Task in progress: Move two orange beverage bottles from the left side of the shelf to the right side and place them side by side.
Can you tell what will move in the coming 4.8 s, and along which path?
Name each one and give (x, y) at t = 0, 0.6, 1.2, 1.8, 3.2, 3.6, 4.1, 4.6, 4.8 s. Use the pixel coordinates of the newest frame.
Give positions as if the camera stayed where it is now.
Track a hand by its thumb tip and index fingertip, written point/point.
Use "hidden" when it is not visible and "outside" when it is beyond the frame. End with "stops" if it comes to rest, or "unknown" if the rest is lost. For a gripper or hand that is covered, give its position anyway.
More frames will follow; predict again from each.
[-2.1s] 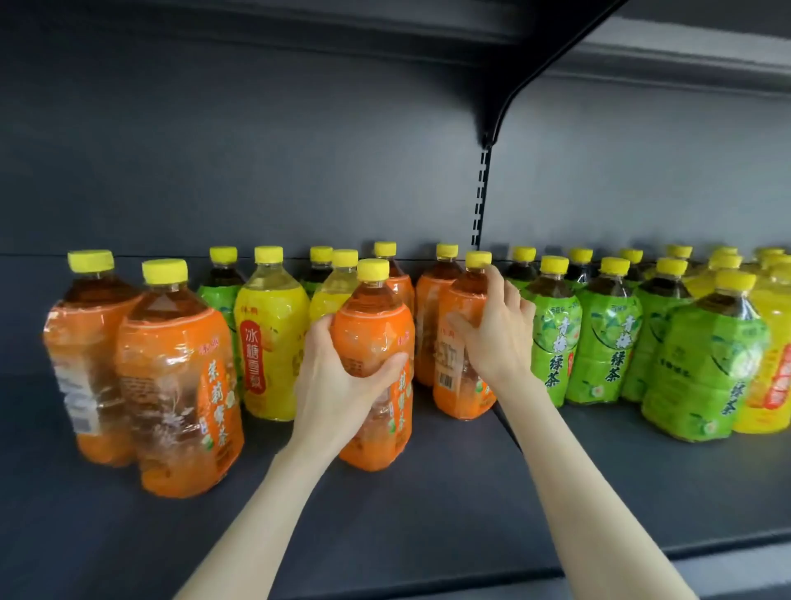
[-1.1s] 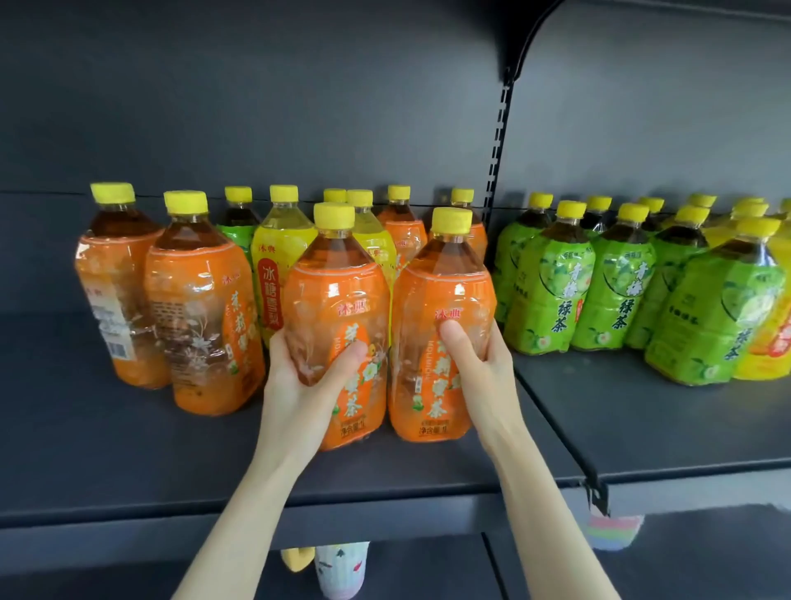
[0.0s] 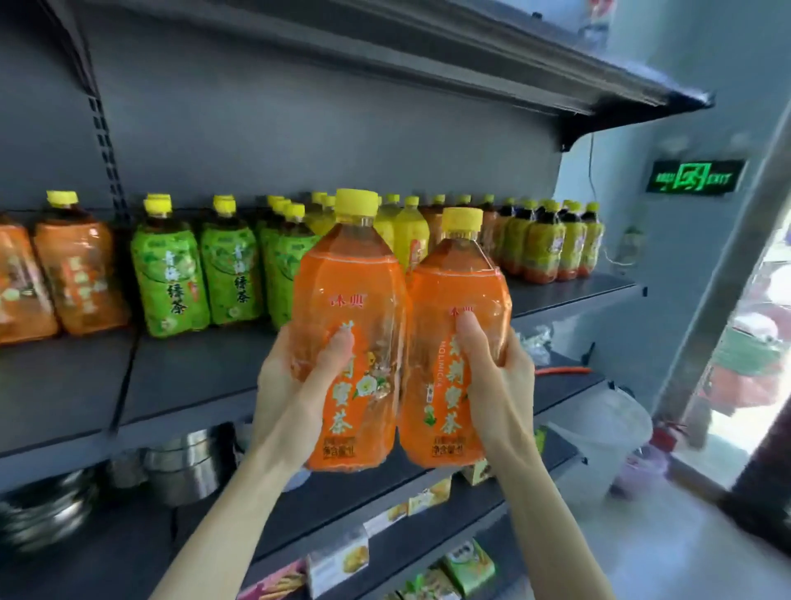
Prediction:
orange jasmine tea bottle: (351, 336) (513, 260) (547, 254) (514, 250) (456, 244) stops
orange jasmine tea bottle: (454, 344) (577, 264) (585, 250) (533, 247) (481, 242) stops
left hand: (349, 337)/(341, 308) (526, 253)/(502, 245) (560, 246)/(529, 244) (523, 247)/(498, 242) (465, 247)/(436, 241) (464, 247)/(437, 241) (464, 248)/(436, 243) (466, 267)/(453, 265) (473, 250)/(459, 249)
right hand: (461, 318)/(452, 327) (584, 248)/(570, 259) (590, 237)/(574, 245) (538, 240)/(526, 240) (485, 240)/(484, 235) (485, 246)/(485, 234) (485, 246)/(487, 234) (499, 259)/(495, 251) (497, 244)/(489, 236)

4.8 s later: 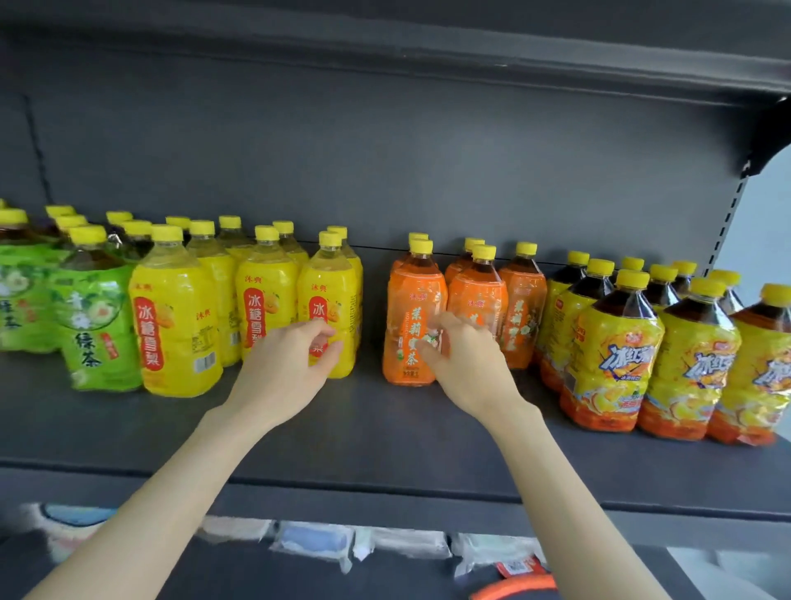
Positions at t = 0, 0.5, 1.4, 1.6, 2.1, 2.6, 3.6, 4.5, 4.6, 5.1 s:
left hand: (343, 337)/(338, 328) outside outside outside outside outside outside outside outside outside
right hand: (419, 335)/(426, 316) outside outside outside outside/(18, 209) outside outside outside outside outside

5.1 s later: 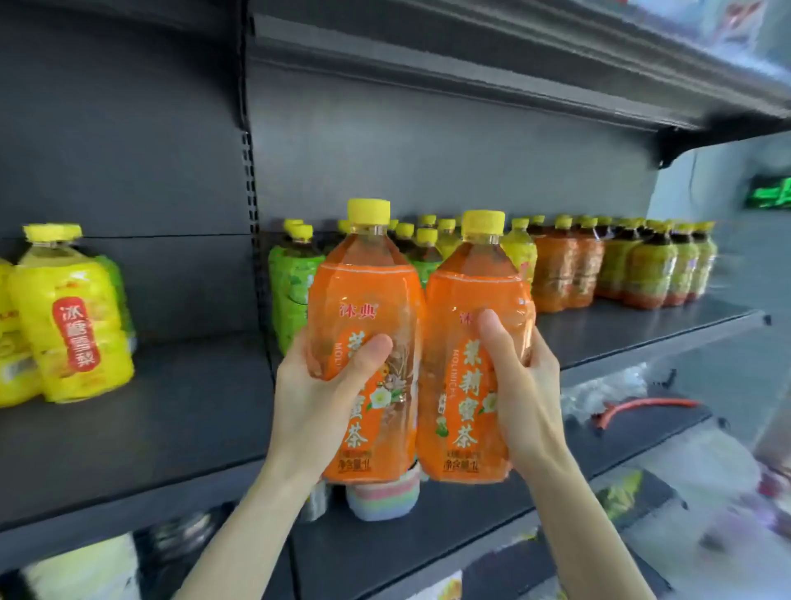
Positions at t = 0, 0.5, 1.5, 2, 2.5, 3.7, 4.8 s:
orange jasmine tea bottle: (366, 346) (611, 334) (624, 277) (617, 276) (628, 276) (656, 271) (632, 268)
orange jasmine tea bottle: (476, 353) (712, 351) (649, 278) (624, 275) (618, 274) (602, 241) (602, 241)
left hand: (389, 345)/(362, 317) (657, 323)/(607, 303) (647, 265)/(611, 260) (644, 268)/(597, 263) (659, 271)/(607, 270) (661, 271)/(636, 264) (645, 268)/(621, 250)
right hand: (483, 321)/(472, 316) (756, 320)/(711, 322) (671, 256)/(655, 260) (658, 267)/(641, 261) (653, 279)/(650, 268) (680, 279)/(653, 274) (641, 295)/(637, 298)

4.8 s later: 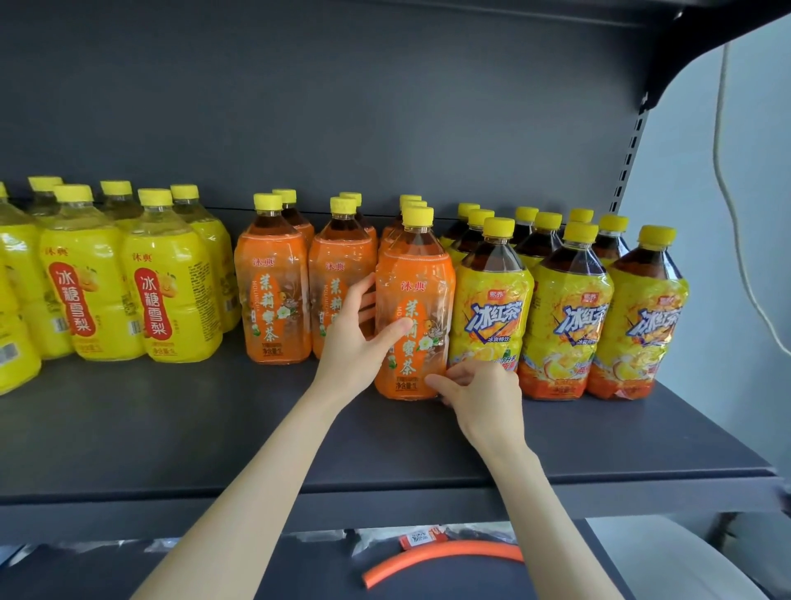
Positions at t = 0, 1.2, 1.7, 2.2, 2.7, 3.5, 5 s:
left hand: (411, 315)/(379, 268) (335, 361)/(335, 346) outside unknown
right hand: (428, 368)/(442, 371) (417, 359)/(417, 348) outside outside outside outside outside

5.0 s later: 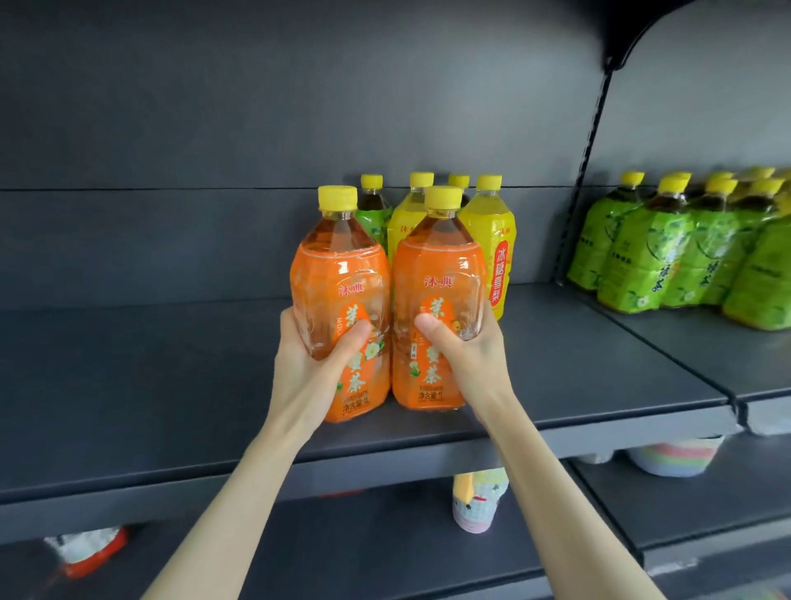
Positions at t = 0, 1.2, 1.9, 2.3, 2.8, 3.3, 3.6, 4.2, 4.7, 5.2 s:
orange jasmine tea bottle: (342, 309) outside outside outside outside outside outside outside outside outside
orange jasmine tea bottle: (439, 304) outside outside outside outside outside outside outside outside outside
left hand: (372, 321)/(328, 296) outside outside outside outside outside outside outside outside outside
right hand: (414, 316)/(446, 285) outside outside outside outside outside outside outside outside outside

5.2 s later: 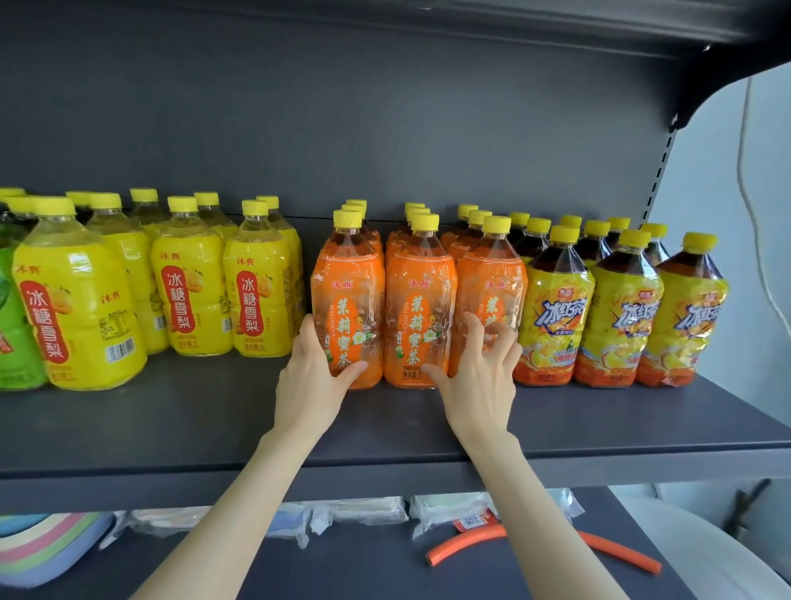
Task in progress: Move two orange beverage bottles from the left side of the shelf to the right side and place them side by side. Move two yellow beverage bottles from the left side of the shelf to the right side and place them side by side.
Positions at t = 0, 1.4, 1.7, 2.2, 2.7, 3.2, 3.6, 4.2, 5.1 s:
orange jasmine tea bottle: (347, 304) (286, 307) stops
left hand: (368, 358)/(313, 310) outside outside outside outside outside outside outside outside
right hand: (424, 369)/(467, 322) outside outside outside outside outside outside outside outside

